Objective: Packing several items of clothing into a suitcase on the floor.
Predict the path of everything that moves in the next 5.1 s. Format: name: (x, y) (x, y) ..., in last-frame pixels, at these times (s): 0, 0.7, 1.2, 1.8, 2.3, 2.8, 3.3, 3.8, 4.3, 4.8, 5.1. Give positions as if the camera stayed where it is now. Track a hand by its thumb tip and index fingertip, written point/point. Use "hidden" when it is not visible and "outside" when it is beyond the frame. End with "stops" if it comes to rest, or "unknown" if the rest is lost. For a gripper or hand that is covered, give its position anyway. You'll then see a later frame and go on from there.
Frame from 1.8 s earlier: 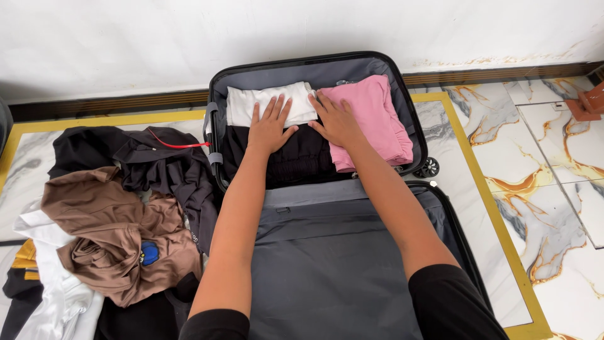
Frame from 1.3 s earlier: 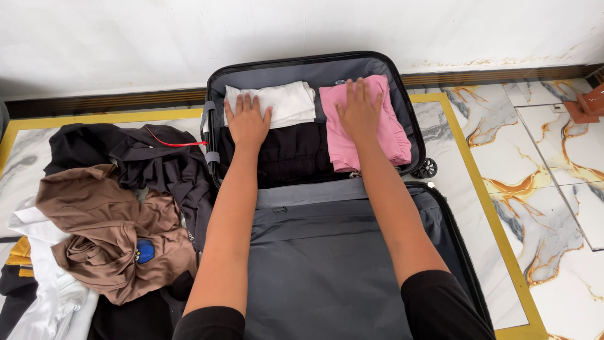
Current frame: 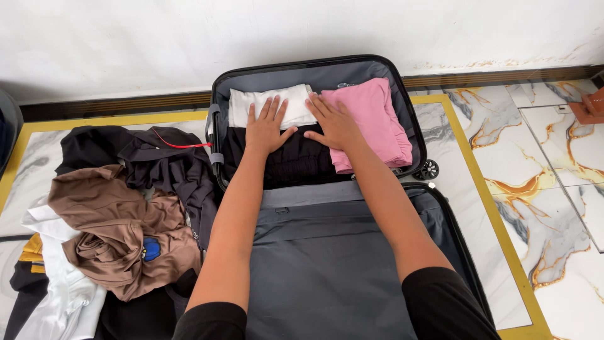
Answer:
left hand: (295, 128)/(285, 99) (265, 110)/(245, 95) (292, 120)/(281, 91) (261, 107)/(244, 90) (286, 116)/(273, 89) (273, 114)/(257, 97) (272, 114)/(257, 96) (294, 128)/(291, 101) (286, 121)/(271, 98) (270, 116)/(251, 100) (276, 113)/(258, 94)
right hand: (306, 136)/(307, 101) (339, 104)/(360, 82) (317, 108)/(326, 78) (340, 103)/(355, 78) (324, 120)/(332, 92) (340, 107)/(357, 84) (339, 108)/(355, 83) (299, 131)/(303, 100) (326, 119)/(339, 93) (341, 109)/(358, 87) (332, 106)/(348, 80)

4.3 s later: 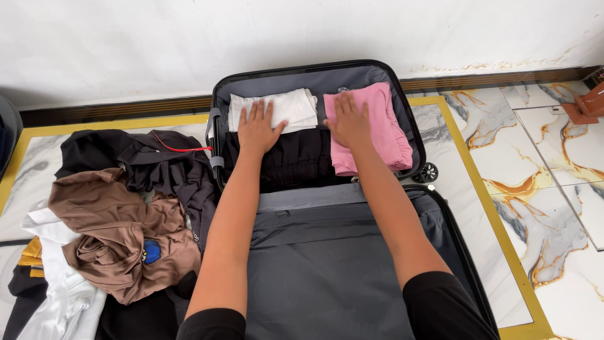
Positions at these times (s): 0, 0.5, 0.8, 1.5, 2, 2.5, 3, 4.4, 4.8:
brown T-shirt with blue patch: (126, 236) (126, 236) (126, 236) (126, 236) (126, 236) (126, 236) (126, 236) (100, 256) (101, 254)
left hand: (286, 123)/(271, 101) (270, 119)/(252, 103) (276, 116)/(259, 97) (295, 142)/(285, 108) (293, 148)/(291, 119) (267, 182)/(256, 144) (235, 178)/(220, 146) (42, 292)/(14, 279) (31, 288)/(25, 290)
right hand: (326, 122)/(338, 96) (341, 112)/(357, 90) (332, 109)/(347, 83) (298, 142)/(297, 113) (300, 148)/(295, 121) (299, 167)/(303, 139) (315, 163)/(318, 128) (97, 255)/(103, 242) (87, 245)/(98, 238)

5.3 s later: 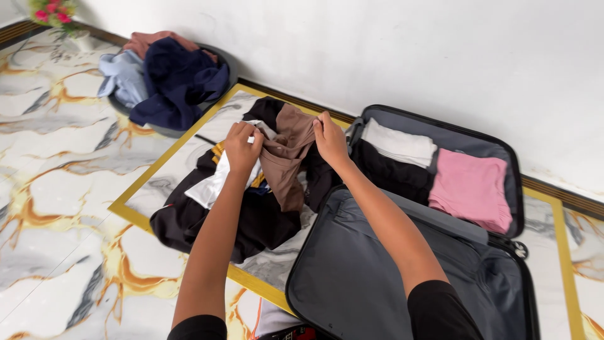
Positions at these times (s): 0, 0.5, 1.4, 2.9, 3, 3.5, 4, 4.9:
brown T-shirt with blue patch: (286, 151) (369, 142) (496, 179) (514, 136) (511, 138) (433, 184) (432, 180) (427, 184)
left hand: (257, 130)/(255, 133) (355, 85)/(351, 90) (516, 110)/(502, 107) (455, 63)/(477, 51) (456, 68)/(475, 51) (399, 154)/(400, 135) (394, 151)/(384, 153) (384, 171)/(382, 169)
right hand: (314, 119)/(319, 127) (460, 112)/(454, 122) outside outside outside (487, 193)/(500, 181) (512, 193)/(512, 193) (493, 230)/(500, 213)

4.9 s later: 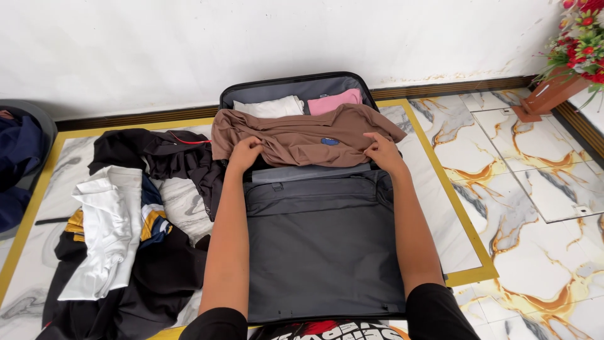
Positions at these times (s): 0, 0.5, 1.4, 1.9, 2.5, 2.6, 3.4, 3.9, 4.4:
brown T-shirt with blue patch: (307, 139) (308, 138) (302, 131) (324, 142) (307, 163) (304, 159) (292, 173) (291, 168) (318, 143)
left hand: (263, 148)/(261, 147) (242, 130)/(242, 135) (209, 116)/(213, 117) (173, 122)/(163, 114) (170, 117)/(161, 110) (171, 119)/(176, 113) (200, 113)/(204, 102) (203, 113)/(203, 101) (177, 121)/(167, 101)
right hand: (366, 151)/(365, 135) (374, 139)/(375, 135) (397, 121)/(409, 100) (451, 129)/(501, 109) (448, 119)/(457, 102) (433, 119)/(449, 98) (354, 147)/(364, 147) (369, 128)/(372, 134) (508, 119)/(494, 126)

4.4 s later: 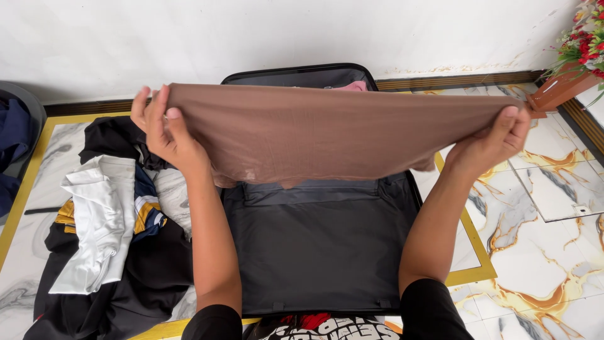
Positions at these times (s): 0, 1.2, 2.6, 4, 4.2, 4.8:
brown T-shirt with blue patch: (319, 132) (322, 179) (312, 160) (314, 155) (313, 141) (303, 130)
left hand: (175, 107)/(164, 86) (148, 152)/(113, 126) (239, 146)/(230, 142) (244, 114)/(241, 114) (231, 99)/(225, 97) (246, 109)/(243, 102)
right hand: (515, 111)/(501, 119) (541, 176)/(528, 156) (387, 140)/(392, 139) (383, 109)/(381, 102) (395, 101)/(396, 90) (364, 105)/(368, 93)

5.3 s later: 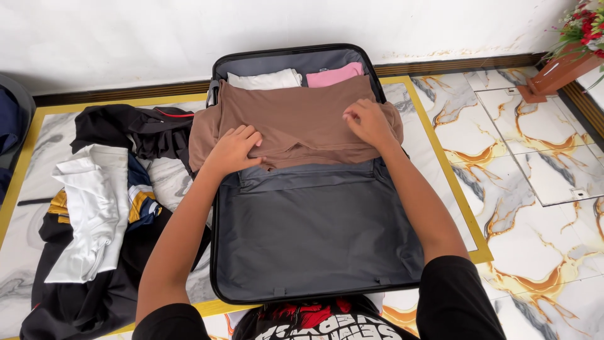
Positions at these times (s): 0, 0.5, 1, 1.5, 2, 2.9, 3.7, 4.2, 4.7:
brown T-shirt with blue patch: (296, 123) (299, 126) (297, 124) (302, 122) (301, 129) (305, 132) (303, 129) (305, 139) (310, 143)
left hand: (262, 159)/(255, 146) (239, 134)/(241, 130) (233, 161)/(232, 149) (228, 158)/(231, 148) (216, 170)/(221, 160) (211, 169)/(211, 165) (256, 157)/(258, 150) (259, 190)/(247, 175) (217, 111)/(211, 106)
right hand: (345, 117)/(348, 116) (346, 141)/(346, 136) (374, 127)/(373, 123) (387, 132)/(384, 131) (392, 144)/(392, 141) (409, 142)/(412, 137) (366, 151)/(360, 134) (374, 170)/(372, 155) (400, 105)/(410, 101)

